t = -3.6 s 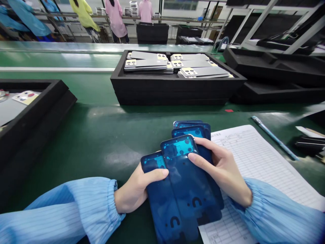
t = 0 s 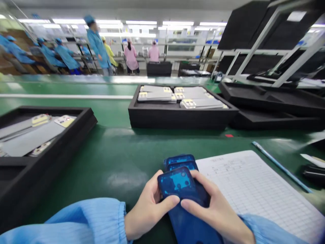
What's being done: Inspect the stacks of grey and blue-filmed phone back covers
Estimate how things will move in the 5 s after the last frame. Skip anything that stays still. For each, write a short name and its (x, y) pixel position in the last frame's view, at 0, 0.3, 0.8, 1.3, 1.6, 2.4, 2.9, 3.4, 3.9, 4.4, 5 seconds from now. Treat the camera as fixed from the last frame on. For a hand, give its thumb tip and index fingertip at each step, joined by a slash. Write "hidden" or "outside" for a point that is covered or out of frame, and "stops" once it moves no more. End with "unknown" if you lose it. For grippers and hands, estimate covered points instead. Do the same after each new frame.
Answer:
stack of blue-filmed phone back covers: (190, 200) (198, 191) (170, 172) (186, 174) (181, 166) (180, 165) (182, 165) (180, 165) stops
left hand: (179, 195)/(174, 181) (171, 173)/(158, 171) (167, 178)/(160, 145) (166, 174)/(165, 160) (163, 166)/(162, 158) (155, 157)/(164, 145) (155, 157)/(166, 147) (155, 155)/(167, 152) (156, 156)/(167, 158) (151, 154)/(157, 149) (161, 163)/(154, 158)
right hand: (184, 197)/(181, 177) (195, 177)/(191, 156) (188, 183)/(161, 154) (200, 182)/(195, 181) (194, 170)/(191, 168) (200, 166)/(194, 173) (200, 165)/(195, 175) (200, 165)/(194, 173) (199, 170)/(192, 174) (198, 164)/(191, 172) (199, 163)/(195, 173)

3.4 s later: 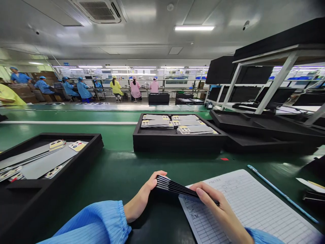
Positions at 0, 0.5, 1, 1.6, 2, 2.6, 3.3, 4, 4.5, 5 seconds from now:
left hand: (156, 178)/(167, 176) (157, 179)/(167, 182) (153, 177)/(158, 172) (162, 187)/(156, 181) (162, 188)/(155, 182) (161, 186)/(155, 181) (162, 189)/(159, 183) (161, 192)/(163, 185) (160, 193)/(160, 182) (160, 193)/(158, 187)
right hand: (196, 188)/(193, 198) (196, 193)/(191, 199) (195, 187)/(190, 197) (196, 186)/(194, 198) (195, 185)/(193, 197) (197, 185)/(195, 198) (188, 182)/(193, 196) (194, 183)/(177, 178) (195, 186)/(183, 194) (195, 184)/(184, 193)

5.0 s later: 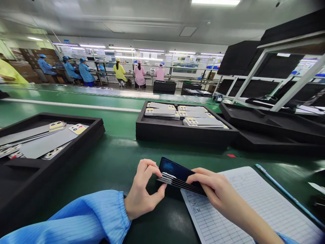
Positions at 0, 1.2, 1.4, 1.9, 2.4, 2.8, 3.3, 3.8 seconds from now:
stack of blue-filmed phone back covers: (182, 184) (188, 191) (187, 194) (193, 192) (189, 179) (182, 178) (183, 185) (180, 180)
blue-filmed phone back cover: (180, 171) (179, 163) (193, 157) hidden hidden hidden hidden hidden
left hand: (161, 184)/(161, 178) (166, 186)/(170, 183) (167, 187)/(171, 184) (167, 189)/(162, 172) (166, 182)/(166, 173) (163, 178)/(165, 170) (162, 180)/(169, 177) (158, 173)/(168, 170)
right hand: (200, 179)/(187, 186) (180, 157)/(182, 162) (199, 151)/(207, 156) unknown

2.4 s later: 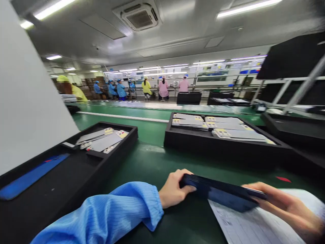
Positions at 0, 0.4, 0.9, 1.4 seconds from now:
stack of blue-filmed phone back covers: (221, 192) (213, 188) (214, 195) (211, 188)
left hand: (195, 190)/(195, 181) (192, 184)/(194, 178) (192, 186)/(198, 184) (188, 177)/(198, 176)
right hand: (249, 188)/(239, 185) (235, 204)/(228, 185) (240, 227)/(221, 192) (241, 220)/(212, 174)

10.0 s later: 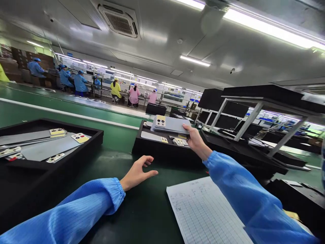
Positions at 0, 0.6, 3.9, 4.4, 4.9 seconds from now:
stack of grey phone back covers: (172, 125) (159, 205) hidden hidden (181, 209)
left hand: (156, 171)/(156, 159) (162, 193)/(170, 196) unknown
right hand: (182, 123)/(179, 123) (175, 222)/(175, 207) unknown

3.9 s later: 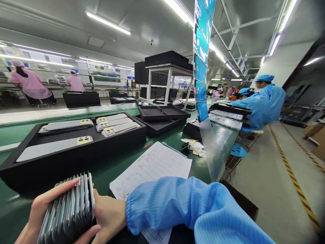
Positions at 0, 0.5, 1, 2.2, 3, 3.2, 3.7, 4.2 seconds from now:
stack of grey phone back covers: hidden hidden (99, 236) (115, 227) (114, 229) (116, 229) (115, 203) (110, 210)

